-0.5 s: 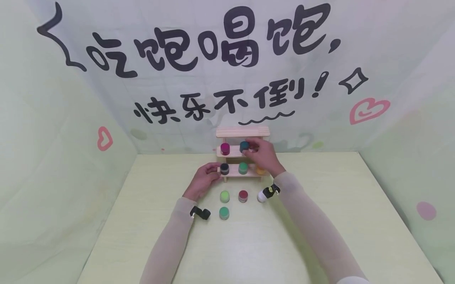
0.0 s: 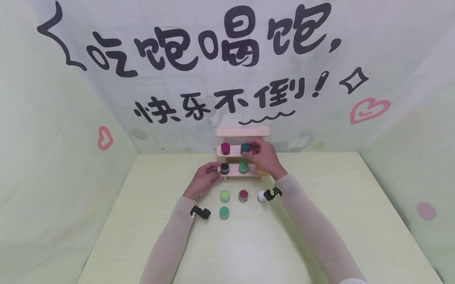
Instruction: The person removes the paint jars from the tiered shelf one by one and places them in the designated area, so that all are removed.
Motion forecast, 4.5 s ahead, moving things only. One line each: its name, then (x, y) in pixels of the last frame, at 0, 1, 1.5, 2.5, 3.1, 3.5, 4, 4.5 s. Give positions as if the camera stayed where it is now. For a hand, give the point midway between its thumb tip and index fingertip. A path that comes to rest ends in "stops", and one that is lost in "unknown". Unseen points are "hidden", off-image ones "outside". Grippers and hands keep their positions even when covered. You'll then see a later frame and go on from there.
dark teal paint jar: (245, 148) (247, 161) (249, 169) (249, 190) (247, 203) (244, 209) stops
right hand: (245, 149) (247, 162) (249, 170) (250, 192) (247, 206) (245, 213) (245, 215) (246, 210)

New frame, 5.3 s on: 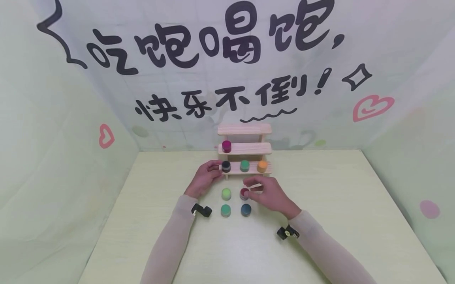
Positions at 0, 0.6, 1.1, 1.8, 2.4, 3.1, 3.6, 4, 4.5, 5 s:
magenta paint jar: (227, 146) (227, 146) (227, 146) (227, 146) (226, 145) (232, 147) (238, 151) (241, 153) (249, 158) (255, 169)
right hand: (245, 190) (243, 171) (242, 158) (234, 145) (226, 144) (232, 146) (237, 151) (240, 153) (249, 159) (255, 170)

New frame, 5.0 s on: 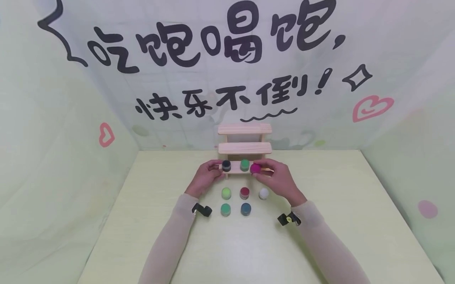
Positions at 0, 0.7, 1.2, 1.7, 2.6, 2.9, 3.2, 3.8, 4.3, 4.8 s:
magenta paint jar: (255, 169) (264, 186) (265, 197) (265, 203) (266, 209) stops
right hand: (255, 170) (263, 188) (264, 199) (265, 206) (266, 212) (268, 207) (268, 198) (268, 179) (267, 167) (262, 165)

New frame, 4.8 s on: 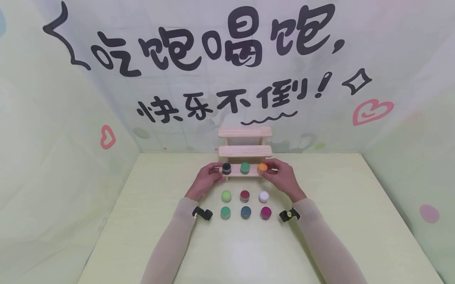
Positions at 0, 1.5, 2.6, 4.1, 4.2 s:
orange paint jar: (262, 168) (256, 176) (244, 192) (227, 224) (226, 226)
right hand: (263, 168) (255, 175) (243, 195) (226, 228) (226, 229)

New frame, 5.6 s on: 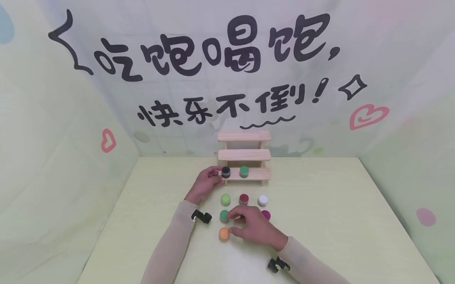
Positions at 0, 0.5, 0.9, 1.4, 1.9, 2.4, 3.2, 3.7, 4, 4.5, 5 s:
green paint jar: (244, 171) (244, 171) (244, 171) (244, 171) (244, 171) (244, 171) (244, 172) (244, 174) (244, 178) (245, 186) (245, 195)
right hand: (228, 227) (232, 216) (236, 203) (243, 185) (248, 171) (244, 169) (244, 172) (244, 175) (244, 178) (245, 186) (244, 196)

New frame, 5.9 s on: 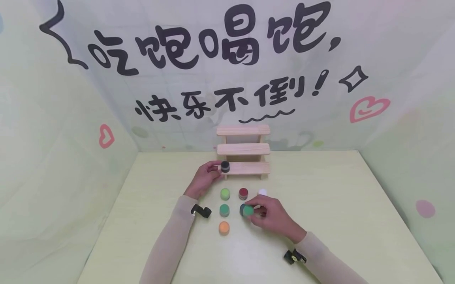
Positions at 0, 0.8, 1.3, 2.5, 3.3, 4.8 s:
green paint jar: (247, 211) (247, 226) stops
right hand: (248, 214) (246, 229) (246, 230) (247, 204) (240, 178) (223, 166)

